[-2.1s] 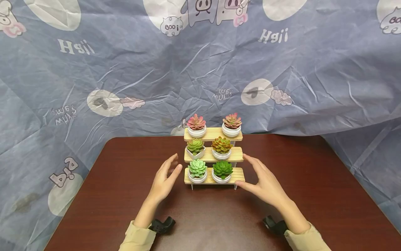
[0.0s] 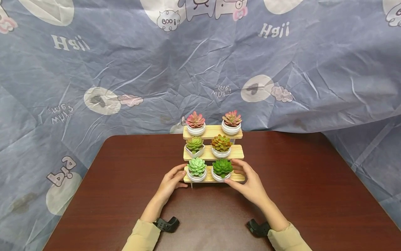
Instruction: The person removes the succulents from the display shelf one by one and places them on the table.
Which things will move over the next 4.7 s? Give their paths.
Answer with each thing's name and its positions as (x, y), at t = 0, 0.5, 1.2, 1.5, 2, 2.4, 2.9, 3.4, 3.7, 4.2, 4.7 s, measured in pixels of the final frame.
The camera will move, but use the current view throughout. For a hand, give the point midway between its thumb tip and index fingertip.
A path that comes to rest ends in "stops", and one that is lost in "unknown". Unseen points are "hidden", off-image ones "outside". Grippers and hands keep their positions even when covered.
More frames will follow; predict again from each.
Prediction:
dark green succulent in round white pot: (222, 170) (222, 170) (222, 170) (222, 171) (223, 171) (223, 172) (222, 173) (219, 175) (216, 178) (210, 185) (206, 189)
right hand: (233, 171) (229, 171) (227, 171) (227, 172) (228, 173) (228, 174) (226, 175) (224, 177) (221, 181) (215, 187) (211, 192)

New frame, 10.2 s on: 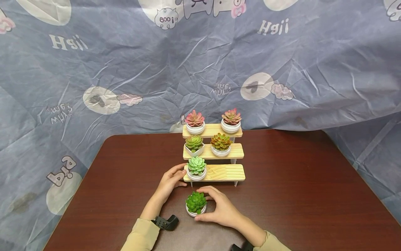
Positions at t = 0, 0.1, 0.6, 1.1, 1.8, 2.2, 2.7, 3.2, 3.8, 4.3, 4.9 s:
right hand: (200, 205) (200, 204) (202, 197) (206, 191) (210, 183) (210, 175) (206, 170) (203, 169) (201, 170) (202, 171) (207, 175)

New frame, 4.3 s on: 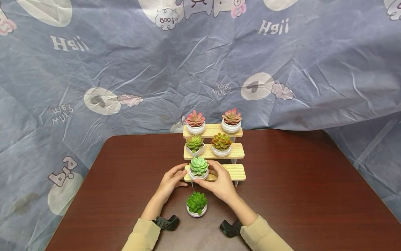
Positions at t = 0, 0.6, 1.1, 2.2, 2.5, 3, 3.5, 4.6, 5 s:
pale mint succulent in round white pot: (199, 169) (203, 172) (208, 176) (215, 184) (217, 186) (218, 192) (220, 196) (220, 200) (220, 200)
right hand: (203, 171) (207, 175) (212, 178) (219, 186) (221, 188) (222, 194) (224, 199) (224, 202) (224, 202)

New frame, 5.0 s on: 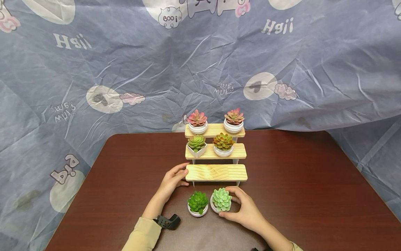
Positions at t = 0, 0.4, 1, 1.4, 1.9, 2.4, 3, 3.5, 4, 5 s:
right hand: (226, 202) (225, 203) (224, 203) (225, 201) (225, 198) (225, 196) (229, 182) (232, 172) (234, 162) (235, 150)

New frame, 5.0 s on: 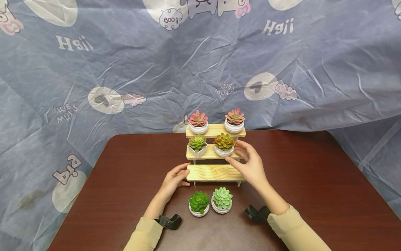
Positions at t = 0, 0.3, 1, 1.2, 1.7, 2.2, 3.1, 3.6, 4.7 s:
orange-green succulent in round white pot: (224, 145) (224, 145) (224, 145) (224, 145) (224, 145) (226, 148) (231, 158) (232, 162) (238, 171)
right hand: (236, 150) (235, 149) (232, 147) (231, 147) (231, 148) (232, 151) (237, 161) (238, 165) (243, 175)

